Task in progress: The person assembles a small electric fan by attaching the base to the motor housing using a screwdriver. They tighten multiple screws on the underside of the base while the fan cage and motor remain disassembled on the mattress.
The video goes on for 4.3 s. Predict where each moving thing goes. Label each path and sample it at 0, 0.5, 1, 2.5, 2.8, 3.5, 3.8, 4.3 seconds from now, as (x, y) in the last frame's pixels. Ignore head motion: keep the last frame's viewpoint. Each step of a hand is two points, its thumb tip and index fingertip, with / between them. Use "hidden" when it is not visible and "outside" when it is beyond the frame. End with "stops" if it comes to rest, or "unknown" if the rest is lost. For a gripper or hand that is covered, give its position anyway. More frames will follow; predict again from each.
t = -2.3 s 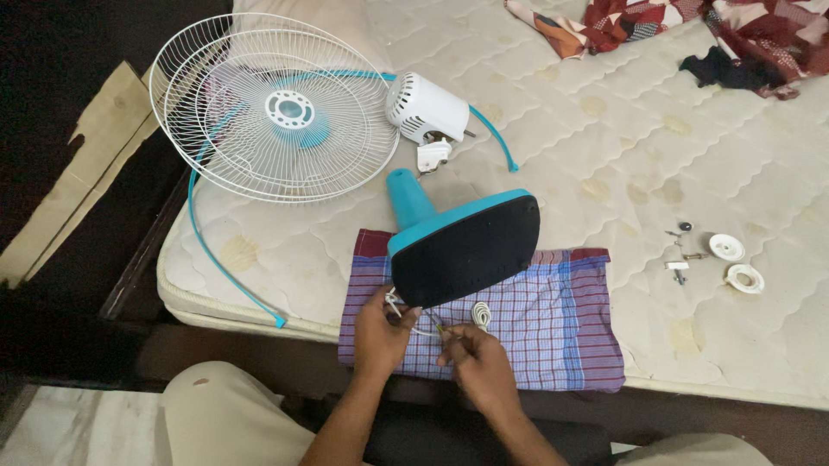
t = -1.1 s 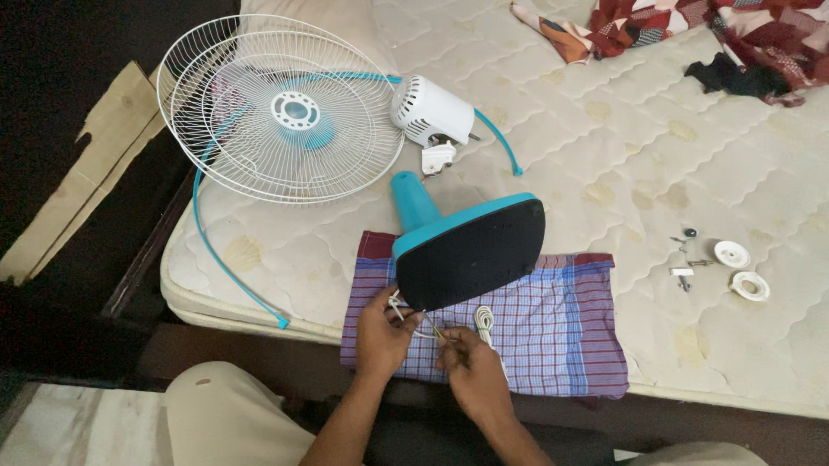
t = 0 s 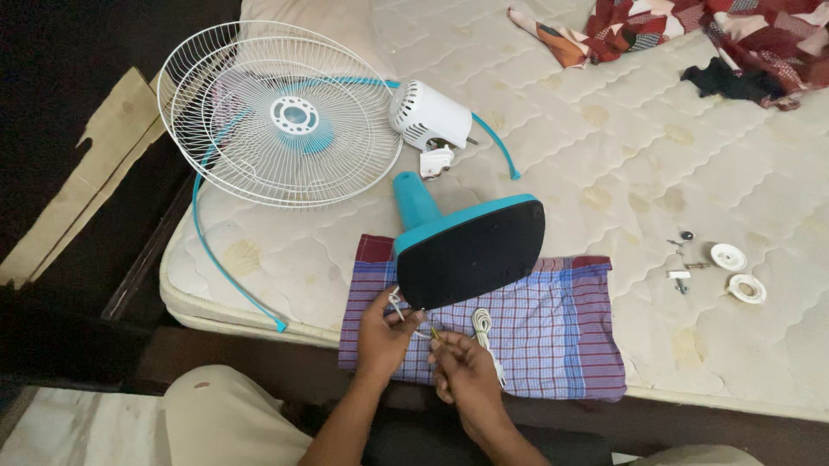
teal fan base with black underside: (468, 247) (466, 248) (465, 248) (469, 244) (474, 234) (463, 243) (465, 240) (498, 239)
yellow-handled screwdriver: (439, 339) (443, 340) (446, 340) (442, 341) (447, 332) (438, 337) (460, 327) (489, 311)
left hand: (422, 316)/(408, 287) (423, 316)/(411, 288) (423, 316)/(409, 290) (425, 306)/(417, 287) (426, 302)/(409, 271) (417, 296)/(403, 284) (411, 292)/(397, 281) (456, 229)/(439, 211)
right hand: (435, 346)/(431, 340) (437, 347)/(432, 333) (436, 347)/(436, 328) (454, 365)/(447, 357) (457, 359)/(453, 344) (453, 354)/(443, 342) (484, 337)/(464, 341) (504, 326)/(481, 326)

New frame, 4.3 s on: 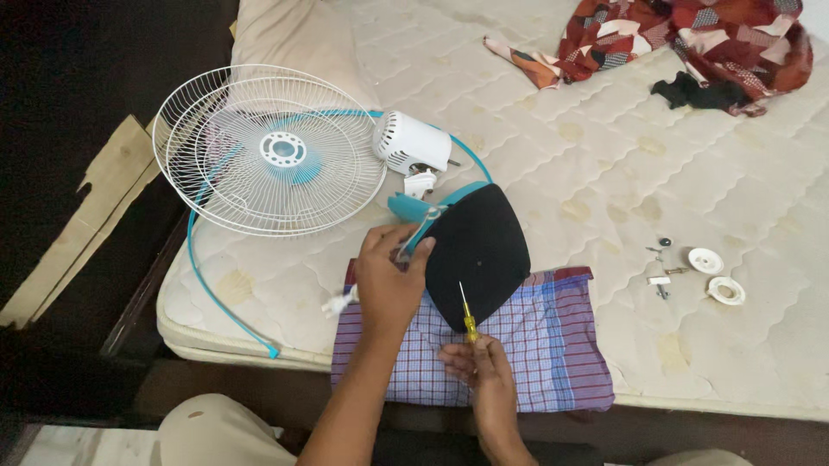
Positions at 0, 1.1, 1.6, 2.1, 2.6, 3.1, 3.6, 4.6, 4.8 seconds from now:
teal fan base with black underside: (469, 252) (446, 263) (446, 263) (441, 254) (461, 255) (461, 260) (461, 252) stops
yellow-handled screwdriver: (469, 324) (445, 335) (438, 319) (436, 305) (455, 295) (472, 294) (461, 292) (467, 286) (468, 284)
left hand: (428, 245)/(412, 228) (397, 306)/(374, 266) (393, 300)/(378, 264) (403, 298)/(382, 247) (416, 294)/(396, 241) (427, 292)/(409, 245) (424, 277)/(407, 237) stops
right hand: (483, 338)/(463, 339) (463, 357)/(453, 350) (454, 342)/(447, 326) (457, 326)/(452, 311) (472, 313)/(466, 299) (489, 314)/(487, 293) (469, 313)/(477, 285) (478, 305)/(486, 281) (478, 304)/(486, 279)

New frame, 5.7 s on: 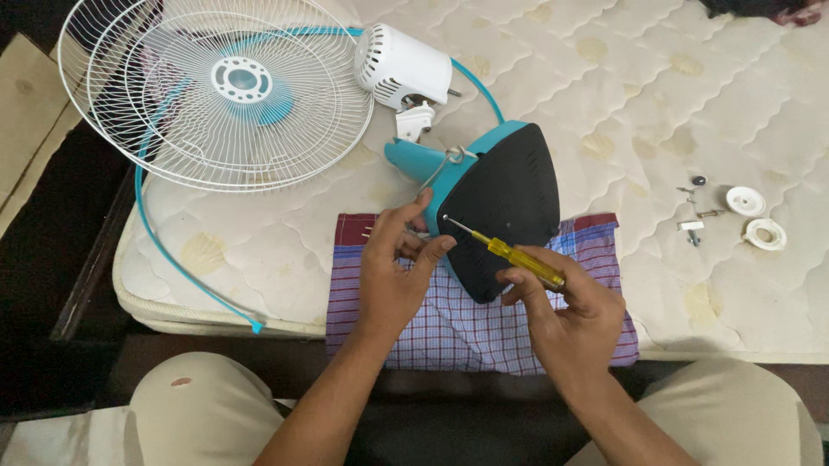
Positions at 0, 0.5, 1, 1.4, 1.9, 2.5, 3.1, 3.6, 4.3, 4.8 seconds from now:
yellow-handled screwdriver: (503, 250) (502, 247) (503, 242) (497, 246) (485, 252) stops
small silver screw: (446, 216) (446, 216) (446, 216) (444, 222) (442, 229) stops
left hand: (454, 244)/(430, 192) (455, 242)/(430, 191) (453, 243)/(432, 193) (451, 246)/(446, 215) (437, 236)/(435, 218) stops
right hand: (513, 269)/(521, 247) (515, 265)/(523, 246) (534, 253)/(534, 239) (518, 269)/(535, 246) (511, 282)/(528, 258) (510, 279)/(525, 264) (515, 282)/(535, 264) (522, 279)/(540, 264) (520, 277)/(545, 261) (520, 280)/(534, 262)

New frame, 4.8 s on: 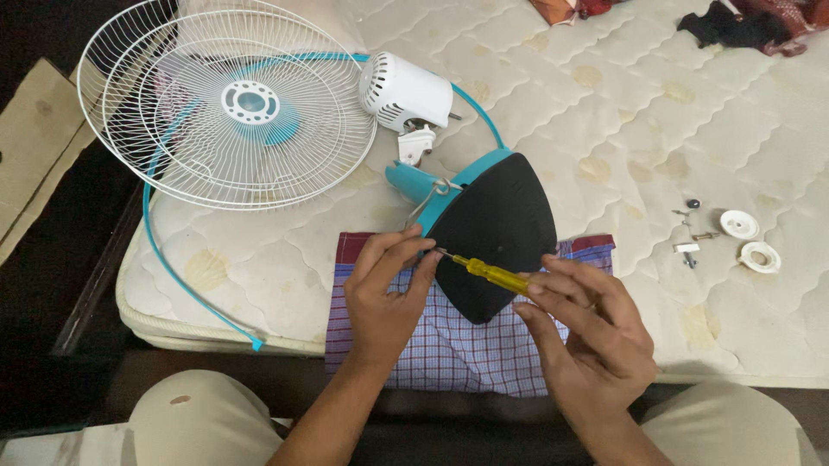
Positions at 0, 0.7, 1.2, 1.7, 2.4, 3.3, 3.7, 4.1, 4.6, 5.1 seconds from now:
yellow-handled screwdriver: (483, 269) (485, 269) (484, 271) (486, 269) (488, 267) (486, 270) (486, 271) (488, 269) (511, 278) (551, 298)
right hand: (522, 302)/(535, 285) (530, 299)/(538, 282) (527, 303)/(539, 286) (532, 301)/(544, 288) (535, 298)/(542, 282) (533, 298)/(543, 282) (529, 304)/(540, 285) (532, 298)/(538, 281) (554, 288)/(564, 265) (564, 278)/(557, 259)

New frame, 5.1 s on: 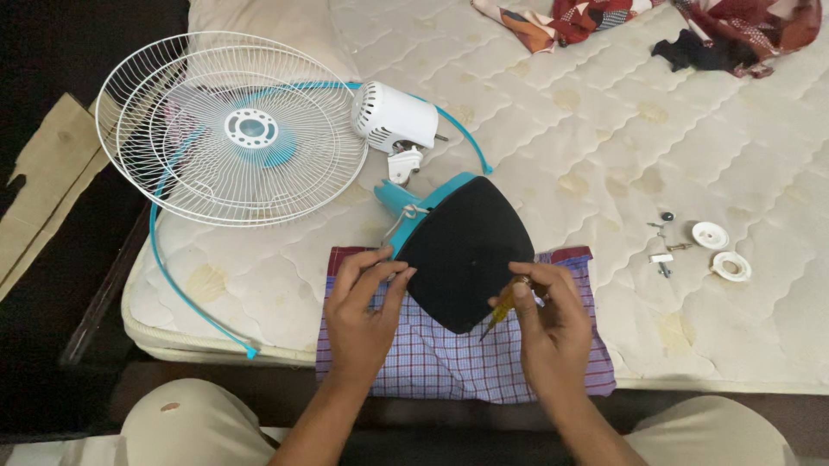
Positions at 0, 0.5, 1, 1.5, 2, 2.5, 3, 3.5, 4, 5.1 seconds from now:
yellow-handled screwdriver: (505, 303) (526, 303) (489, 331) (473, 342) (464, 348) (464, 350) (502, 321) (561, 316) (690, 286) (659, 282)
small silver screw: hidden hidden hidden hidden hidden hidden (470, 317) (525, 312) hidden hidden
left hand: (408, 274)/(400, 263) (400, 269)/(391, 265) (392, 274)/(379, 273) (390, 275)/(376, 274) (394, 275)/(380, 276) (428, 299)/(422, 292) (462, 315)/(454, 303) (527, 306)/(521, 303) (624, 270)/(629, 268) (519, 339)/(523, 329)
right hand: (516, 284)/(511, 267) (501, 290)/(490, 287) (456, 327)/(454, 317) (442, 351)/(440, 310) (436, 361)/(432, 311) (437, 360)/(436, 311) (472, 331)/(475, 315) (530, 321)/(525, 309) (654, 275)/(650, 270) (635, 260)/(631, 262)

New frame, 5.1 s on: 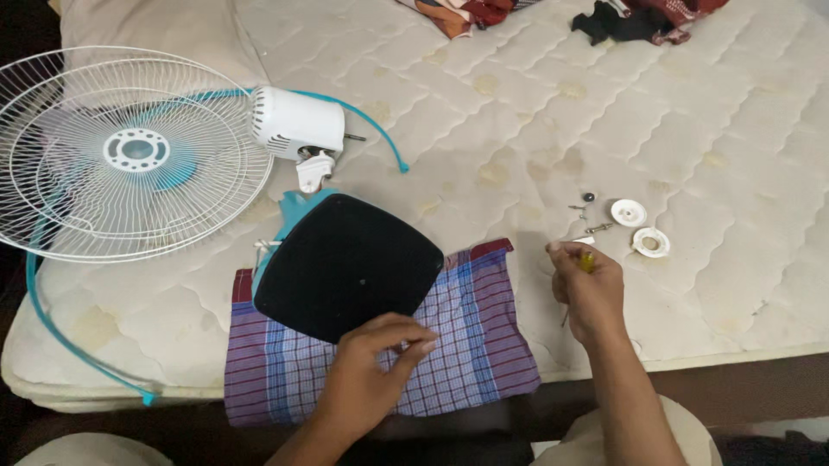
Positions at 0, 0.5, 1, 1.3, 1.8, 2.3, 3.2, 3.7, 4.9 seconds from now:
teal fan base with black underside: (346, 267) (365, 277) (331, 282) (333, 281) (352, 255) (352, 261) (329, 219) (321, 229) (324, 226)
yellow-handled screwdriver: (582, 269) (513, 302) (465, 320) (406, 330) (371, 328) (396, 318) (357, 293) (373, 303) (353, 335)
left hand: (430, 350)/(435, 338) (360, 345)/(347, 321) (298, 302)/(280, 287) (304, 329)/(293, 279) (340, 310)/(320, 273) (343, 308)/(325, 279) (333, 268)/(302, 254) (318, 329)/(298, 290) (307, 298)/(305, 285)
right hand: (557, 249)/(555, 251) (530, 252)/(502, 271) (467, 293)/(453, 304) (403, 336)/(403, 319) (367, 341)/(372, 314) (397, 324)/(399, 308) (371, 299)/(374, 301) (380, 306)/(382, 314) (369, 330)/(353, 355)

